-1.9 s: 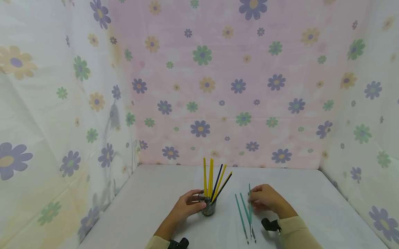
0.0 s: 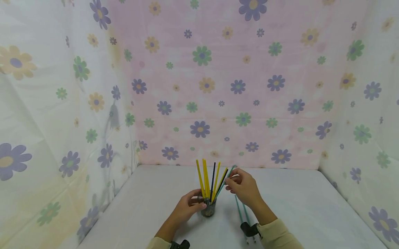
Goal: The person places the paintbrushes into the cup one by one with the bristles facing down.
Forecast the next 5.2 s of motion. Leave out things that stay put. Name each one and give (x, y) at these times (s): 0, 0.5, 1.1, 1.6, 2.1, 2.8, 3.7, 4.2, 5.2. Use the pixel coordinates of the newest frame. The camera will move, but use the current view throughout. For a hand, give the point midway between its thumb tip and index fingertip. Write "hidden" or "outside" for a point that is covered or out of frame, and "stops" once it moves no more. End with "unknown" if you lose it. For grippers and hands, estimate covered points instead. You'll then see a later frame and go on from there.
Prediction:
teal paintbrush: (222, 185) (218, 191) stops
teal paintbrush: (247, 218) (247, 218) (247, 218) (247, 218) (247, 218) (249, 218) (248, 203) (245, 189) (231, 181)
right hand: (222, 179) (217, 185) (222, 188) (235, 195) (241, 204) (243, 205) (242, 187) (243, 174) (232, 172)

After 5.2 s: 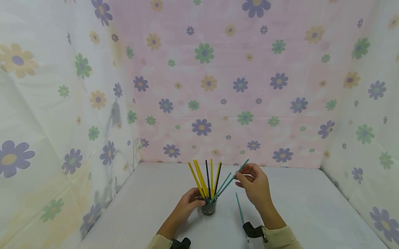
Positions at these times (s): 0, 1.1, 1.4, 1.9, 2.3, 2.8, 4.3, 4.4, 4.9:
teal paintbrush: (232, 179) (220, 191) stops
right hand: (234, 171) (219, 185) (218, 185) (219, 185) (223, 187) (235, 195) (235, 207) (235, 206) (235, 198)

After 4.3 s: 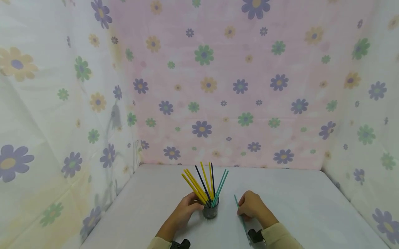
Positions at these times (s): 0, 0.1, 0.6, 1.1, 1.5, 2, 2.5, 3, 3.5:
teal paintbrush: (242, 219) (242, 219) (242, 213) (242, 201) (243, 190) (235, 183) (228, 185) (217, 194) (214, 197)
right hand: (236, 210) (236, 209) (236, 200) (238, 186) (239, 176) (232, 174) (226, 176) (213, 186) (208, 194)

